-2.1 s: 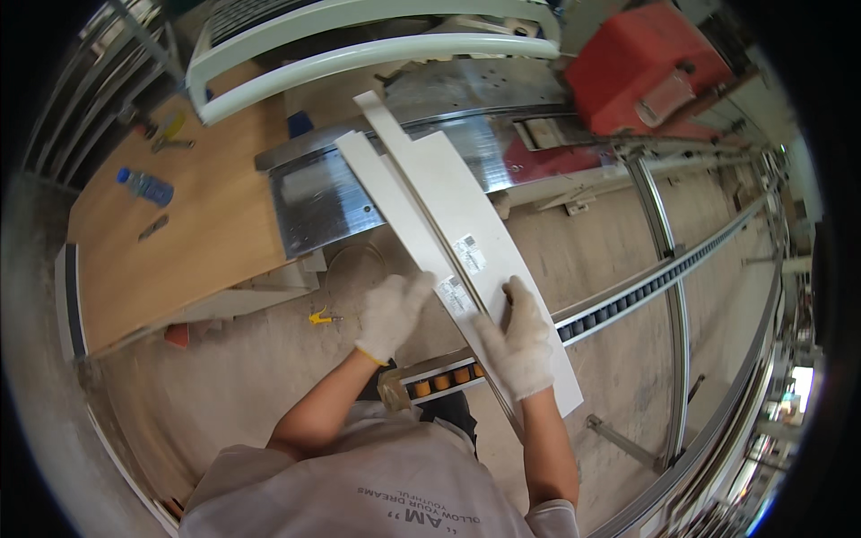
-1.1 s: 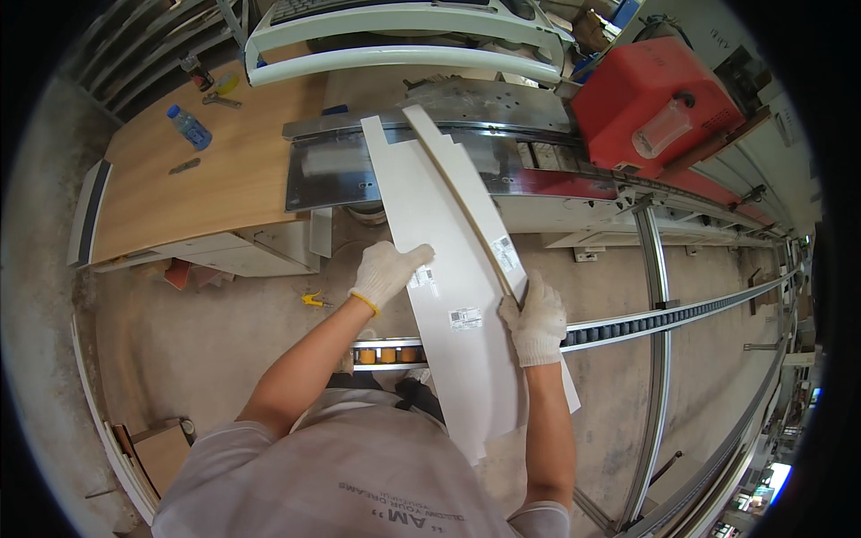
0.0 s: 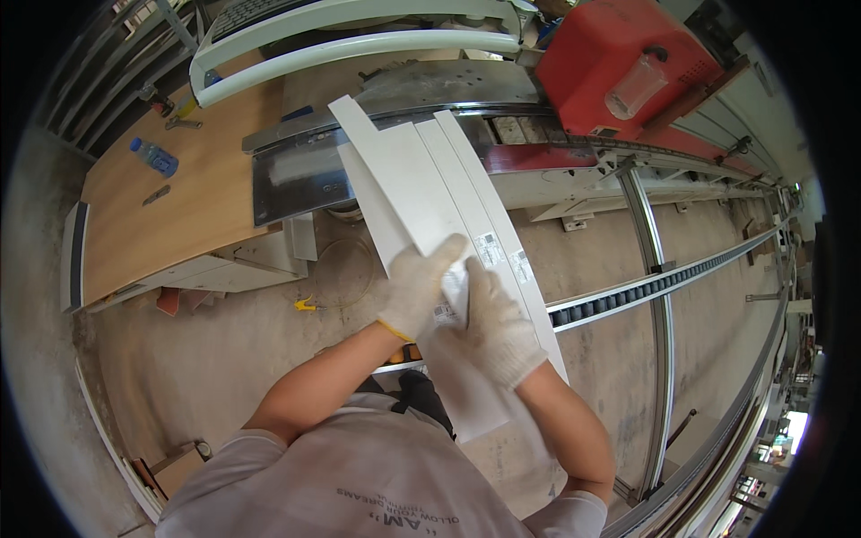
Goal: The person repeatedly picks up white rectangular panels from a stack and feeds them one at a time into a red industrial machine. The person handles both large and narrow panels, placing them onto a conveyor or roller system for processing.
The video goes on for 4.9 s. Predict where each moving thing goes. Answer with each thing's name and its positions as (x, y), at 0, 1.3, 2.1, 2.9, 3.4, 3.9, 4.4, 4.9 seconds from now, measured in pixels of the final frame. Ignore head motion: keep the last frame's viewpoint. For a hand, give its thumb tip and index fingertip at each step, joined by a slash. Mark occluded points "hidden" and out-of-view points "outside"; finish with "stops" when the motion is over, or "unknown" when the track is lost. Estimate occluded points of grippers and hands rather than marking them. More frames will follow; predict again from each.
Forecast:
wide white panel: (430, 296) (443, 277) (437, 266) (422, 257) (422, 257) (422, 257) (422, 257) (444, 253)
shorter narrow white strip: (428, 229) (486, 240) (487, 238) (481, 235) (478, 234) (478, 231) (486, 227) (493, 224)
long narrow white strip: (494, 258) (494, 258) (520, 251) (515, 254) (516, 253) (518, 253) (522, 251) (531, 244)
long narrow white strip: (521, 266) (541, 264) (541, 259) (534, 268) (533, 264) (534, 257) (539, 253) (547, 245)
left hand: (458, 236)/(454, 245) (417, 262)/(411, 278) (423, 276)/(403, 277) (497, 335)/(494, 313) (509, 351)/(500, 311) (522, 360)/(509, 317) (533, 352)/(518, 314) (424, 236)/(413, 259)
right hand: (452, 321)/(476, 273) (538, 260)/(532, 255) (528, 271)/(539, 244) (528, 267)/(522, 255) (526, 260)/(521, 251) (519, 227)/(519, 228) (524, 216)/(529, 223) (532, 210)/(530, 213)

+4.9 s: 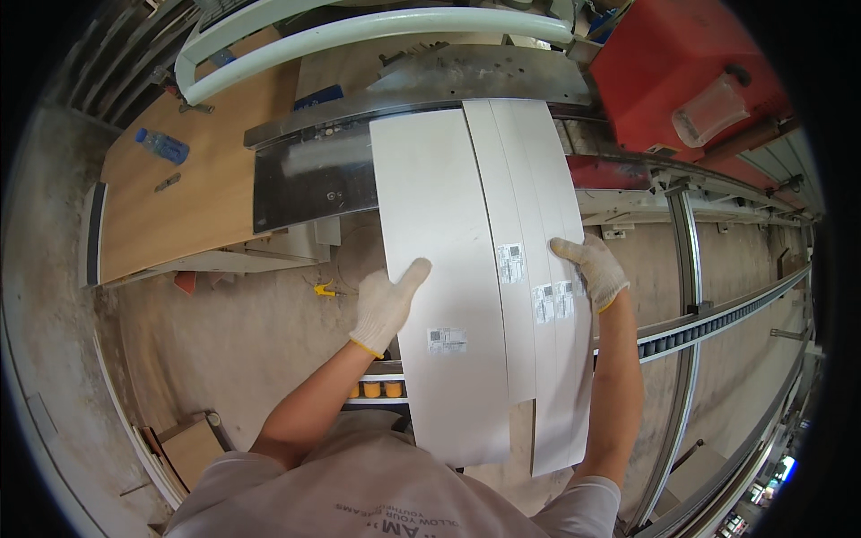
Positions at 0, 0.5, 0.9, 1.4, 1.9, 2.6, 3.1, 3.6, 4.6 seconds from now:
wide white panel: (445, 280) (453, 267) (458, 264) (481, 255) (481, 252) (501, 253) (526, 248) (575, 243) hidden
shorter narrow white strip: (507, 250) (516, 249) (523, 250) (543, 248) (545, 249) (568, 241) (589, 229) (621, 214) hidden
long narrow white strip: (542, 288) (549, 287) (556, 287) (575, 288) (579, 288) (598, 274) (613, 281) (652, 256) hidden
long narrow white strip: (564, 285) (571, 286) (578, 287) (595, 288) (599, 288) (618, 278) (642, 303) (667, 253) hidden
left hand: (421, 264)/(412, 282) (430, 253)/(423, 266) (434, 229)/(426, 246) (451, 217)/(445, 238) (454, 205)/(448, 216) (480, 199)/(456, 234) (504, 189)/(477, 223) (528, 196)/(498, 198) outside
right hand: (552, 242)/(552, 240) (558, 244)/(559, 241) (566, 236)/(564, 239) (584, 229)/(591, 238) (589, 228)/(593, 237) (605, 216)/(619, 221) (621, 209)/(643, 221) (365, 474)/(379, 467) (221, 497)/(221, 493)

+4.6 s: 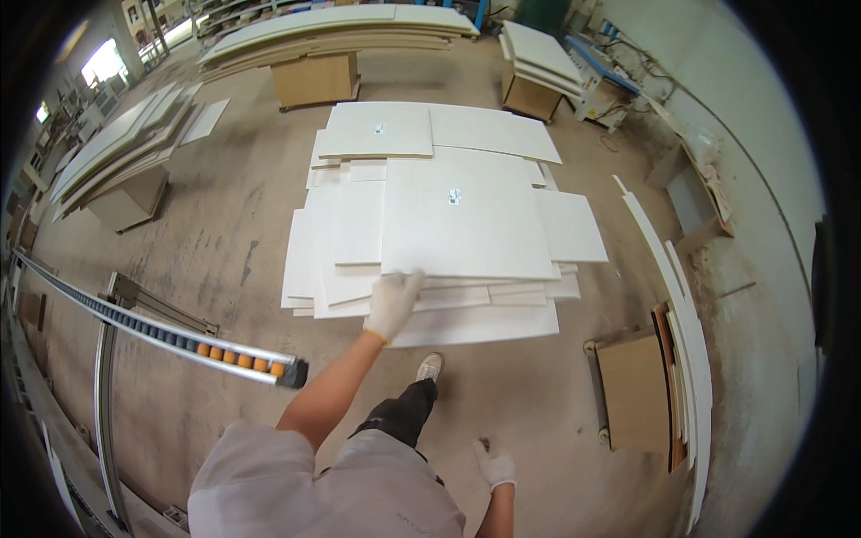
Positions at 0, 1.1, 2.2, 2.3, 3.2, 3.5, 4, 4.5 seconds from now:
squarish white panel: (377, 133) (346, 144) outside outside outside outside outside hidden
left hand: (422, 278)/(410, 291) (321, 167)/(324, 169) outside outside outside outside outside (397, 529)/(394, 508)
right hand: (473, 443)/(482, 440) (542, 338)/(541, 315) outside outside outside outside outside outside

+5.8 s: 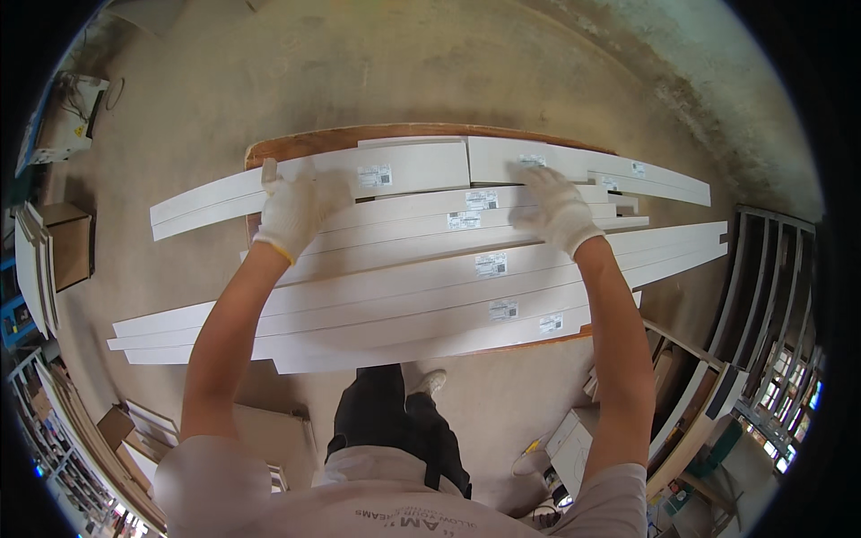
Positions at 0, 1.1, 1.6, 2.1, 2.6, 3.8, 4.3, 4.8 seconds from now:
narrow white labelled strip: (464, 222) (474, 248) (550, 326) (590, 385) (574, 398) (586, 406) (581, 402) (544, 353)
narrow white labelled strip: (478, 202) (495, 224) (570, 314) (595, 402) (580, 418) (594, 427) (587, 424) (556, 369)
narrow white labelled strip: (451, 245) (451, 245) (451, 245) (451, 245) (451, 245) (466, 276) (465, 269) (435, 269)
left hand: (316, 208)/(315, 186) (324, 276)/(302, 243) (391, 385)/(384, 344) (423, 245)/(408, 218) (410, 266)/(394, 234) (280, 306)/(256, 319) (292, 312)/(279, 273) (219, 381)/(219, 351)
right hand: (522, 216)/(523, 167) (527, 259)/(535, 254) (515, 346)/(517, 325) (543, 411)/(560, 395) (529, 429)/(545, 415) (538, 444)/(555, 429) (534, 441)/(549, 426) (506, 399)/(514, 373)

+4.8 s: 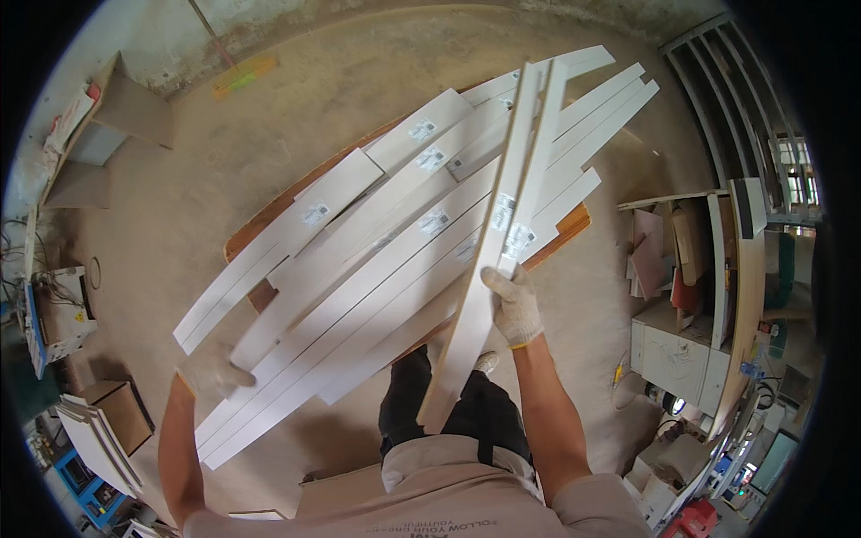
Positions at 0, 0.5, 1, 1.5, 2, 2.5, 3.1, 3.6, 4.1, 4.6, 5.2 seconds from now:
narrow white labelled strip: (500, 222) (530, 273) (727, 471) (690, 529) (660, 531) (656, 523) (661, 523) (652, 532) (650, 532) (656, 525) (654, 524)
narrow white labelled strip: (522, 229) (544, 287) (714, 480) (681, 535) (658, 537) (654, 528) (656, 527) (655, 528) (652, 529) (662, 520) (663, 519)
narrow white labelled strip: (377, 215) (511, 285) hidden hidden hidden hidden hidden (658, 523) (656, 517) stops
left hand: (252, 382)/(249, 364) (374, 490)/(367, 475) (584, 460)/(593, 437) (614, 514)/(614, 504) (662, 504)/(662, 501) (671, 515)/(665, 508) (676, 512)/(668, 509) (670, 515)/(666, 510) (671, 507)/(676, 504) stops
right hand: (484, 271)/(485, 251) (512, 331)/(493, 313) (699, 489)/(712, 470) (682, 533)/(684, 527) (656, 537)/(655, 534) (648, 530)/(644, 527) (656, 534)/(653, 532) (648, 537)/(646, 536) (644, 537)/(643, 537) (652, 531)/(651, 529) (659, 522)/(655, 518)

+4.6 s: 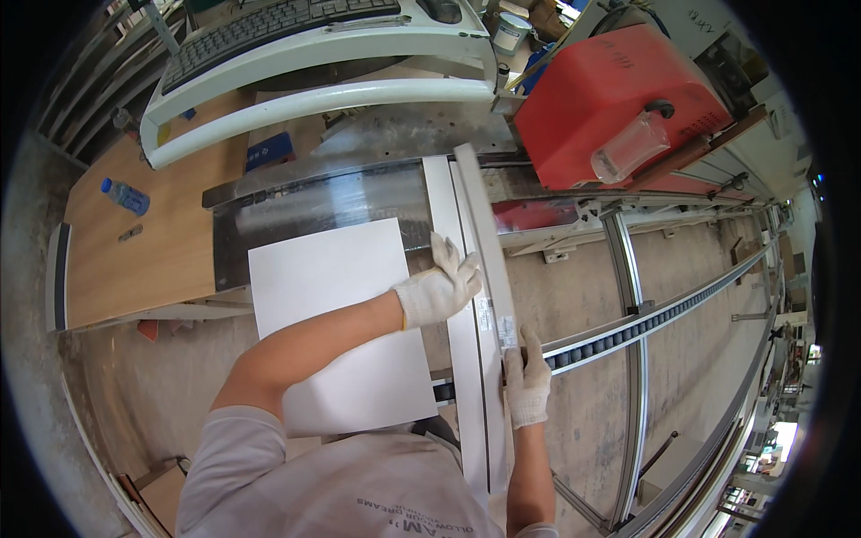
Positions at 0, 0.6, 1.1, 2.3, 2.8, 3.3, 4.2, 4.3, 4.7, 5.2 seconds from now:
narrow white labelled strip: (506, 323) (508, 323) (504, 316) (494, 325) (492, 315) (536, 389) (462, 399) (456, 392) (447, 363) (446, 331)
narrow white labelled strip: (484, 312) (484, 309) (486, 307) (469, 321) (465, 313) (467, 321) (489, 338) (487, 336) (484, 333) (484, 324)
narrow white labelled strip: (463, 323) (461, 322) (463, 324) (450, 337) (447, 355) (449, 356) (465, 351) (464, 352) (464, 350) (464, 324)
left hand: (455, 279)/(464, 261) (453, 281)/(461, 256) (453, 274)/(462, 253) (466, 273)/(459, 261) (467, 263)/(457, 255) (462, 248)/(454, 241) (479, 236)/(473, 224) (481, 236)/(473, 221) (481, 239)/(471, 222) (477, 241)/(469, 229)
right hand: (511, 351)/(521, 335) (497, 312)/(497, 305) (488, 312)/(501, 297) (448, 363)/(473, 341) (483, 334)/(510, 318) (522, 429)/(544, 401) (458, 441)/(467, 419) (455, 435)/(462, 415) (443, 397)/(449, 376) (458, 333)/(502, 301)

